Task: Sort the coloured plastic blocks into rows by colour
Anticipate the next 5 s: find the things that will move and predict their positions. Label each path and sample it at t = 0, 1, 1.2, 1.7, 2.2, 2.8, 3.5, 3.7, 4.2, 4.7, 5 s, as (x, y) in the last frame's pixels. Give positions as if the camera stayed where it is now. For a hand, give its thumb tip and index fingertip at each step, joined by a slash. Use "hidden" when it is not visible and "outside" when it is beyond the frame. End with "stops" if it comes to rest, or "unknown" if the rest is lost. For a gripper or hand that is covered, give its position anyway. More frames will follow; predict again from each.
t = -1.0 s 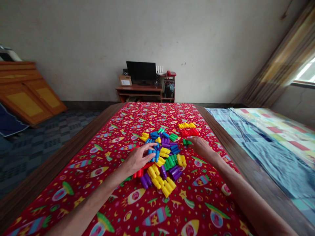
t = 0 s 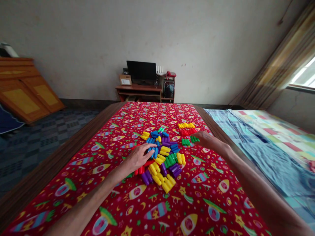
green block: (172, 158) (171, 160) (173, 157) (204, 138) (199, 143) (198, 142) (201, 142) stops
green block: (168, 163) (168, 163) (169, 166) (168, 158) (166, 156) (168, 157) (168, 161) (166, 167) (183, 139) (185, 141) (185, 141)
left hand: (154, 150)/(158, 148) (170, 169)/(173, 159) (169, 170)/(169, 163) (165, 161)/(165, 158) (165, 159)/(162, 156) (165, 159)/(164, 157) (166, 158)/(164, 159) (165, 159)/(163, 164) (161, 152)/(165, 154) (154, 150)/(157, 151) (150, 164)/(153, 148)
right hand: (195, 141)/(192, 140) (174, 161)/(170, 156) (172, 159)/(171, 158) (208, 136)/(208, 132) (203, 141)/(204, 147) (201, 142)/(202, 141) (170, 165)/(162, 155) (167, 172)/(158, 162) (182, 144)/(179, 137) (187, 142)/(184, 137) (177, 149)/(174, 151)

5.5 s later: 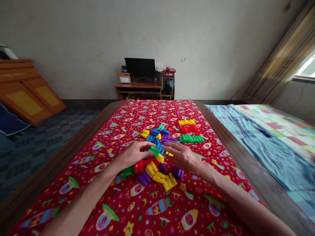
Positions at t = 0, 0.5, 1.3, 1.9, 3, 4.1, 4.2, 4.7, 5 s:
green block: (155, 151) (173, 149) (194, 138) hidden hidden (193, 138) (193, 138) (193, 138) hidden
green block: hidden hidden (149, 145) (177, 144) hidden (201, 138) stops
blue block: hidden hidden (162, 149) (162, 149) (162, 149) (196, 153) (195, 153) (198, 153) (198, 153)
left hand: (154, 154)/(157, 148) (153, 155)/(155, 148) (148, 147)/(147, 146) (160, 150)/(161, 145) (149, 154)/(150, 145) (158, 156)/(159, 152) (161, 157)/(163, 152) (164, 164)/(168, 160) (161, 157)/(163, 155)
right hand: (167, 157)/(161, 150) (173, 153)/(168, 145) (195, 134)/(190, 129) (180, 148)/(172, 141) (182, 144)/(174, 141) (195, 150)/(192, 148) (196, 151)/(192, 148) (173, 162)/(165, 154) (180, 148)/(173, 142)

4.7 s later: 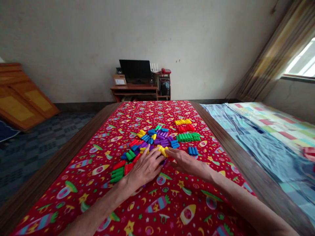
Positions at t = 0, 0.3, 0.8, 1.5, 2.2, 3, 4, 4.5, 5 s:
blue block: (175, 144) (172, 147) (167, 151) (181, 150) (186, 150) (183, 149) (183, 149) (183, 149) hidden
blue block: hidden hidden hidden hidden hidden hidden (201, 143) (200, 149) (200, 150)
left hand: (162, 163)/(166, 159) (159, 157)/(160, 155) (163, 161)/(166, 157) (162, 160)/(162, 164) (162, 160)/(163, 162) (163, 160)/(163, 163) (163, 161)/(165, 163) (144, 146)/(148, 147) (141, 146)/(139, 152)
right hand: (171, 161)/(162, 154) (177, 148)/(170, 142) (170, 155)/(168, 154) (184, 154)/(181, 151) (192, 156)/(188, 146) (187, 149)/(186, 146) (201, 141)/(198, 140) (199, 142)/(196, 143) (149, 142)/(148, 140)

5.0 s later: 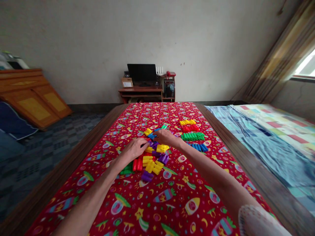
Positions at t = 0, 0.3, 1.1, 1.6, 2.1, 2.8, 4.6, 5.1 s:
blue block: (152, 136) (150, 138) (160, 131) (192, 141) (192, 146) (197, 147) hidden hidden
blue block: hidden hidden (137, 143) (140, 142) (142, 140) (166, 149) (202, 146) (201, 146)
left hand: (149, 143)/(147, 149) (142, 141)/(144, 140) (139, 145)/(140, 137) (144, 142)/(143, 143) (144, 142)/(144, 141) (171, 154)/(167, 145) (180, 182)/(190, 184) (180, 182)/(190, 185)
right hand: (155, 139)/(155, 138) (151, 145)/(149, 138) (162, 136)/(158, 127) (196, 144)/(189, 141) (198, 147)/(190, 144) (172, 150)/(166, 146) (205, 149)/(196, 143) (205, 150)/(196, 146)

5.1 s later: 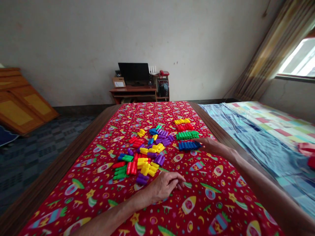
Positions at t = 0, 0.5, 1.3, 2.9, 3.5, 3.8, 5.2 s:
blue block: (151, 142) (151, 142) (164, 138) (189, 144) (187, 144) hidden hidden
yellow block: (155, 137) (155, 137) (162, 146) (171, 168) (170, 168) (167, 156) (185, 120)
left hand: (177, 183)/(186, 184) (175, 180)/(185, 181) (162, 149)/(157, 148) (174, 164)/(169, 173) (174, 164)/(170, 172) (170, 157)/(168, 161) (153, 150)/(159, 149)
right hand: (200, 148)/(191, 144) (166, 138)/(160, 138) (165, 138)/(159, 134) (190, 149)/(183, 142) (188, 148)/(183, 142) unknown

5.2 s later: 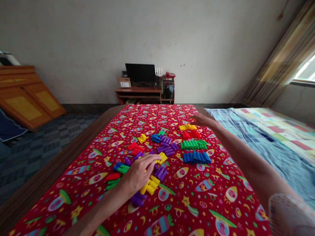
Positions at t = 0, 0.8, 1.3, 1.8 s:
yellow block: (162, 158) (163, 160) (182, 123) hidden
left hand: (154, 162)/(161, 161) (154, 163)/(155, 154) (154, 163)/(159, 159) (150, 159)/(155, 151)
right hand: (190, 123)/(187, 120) (165, 166)/(164, 159) (183, 124)/(184, 122) (181, 122)/(183, 122)

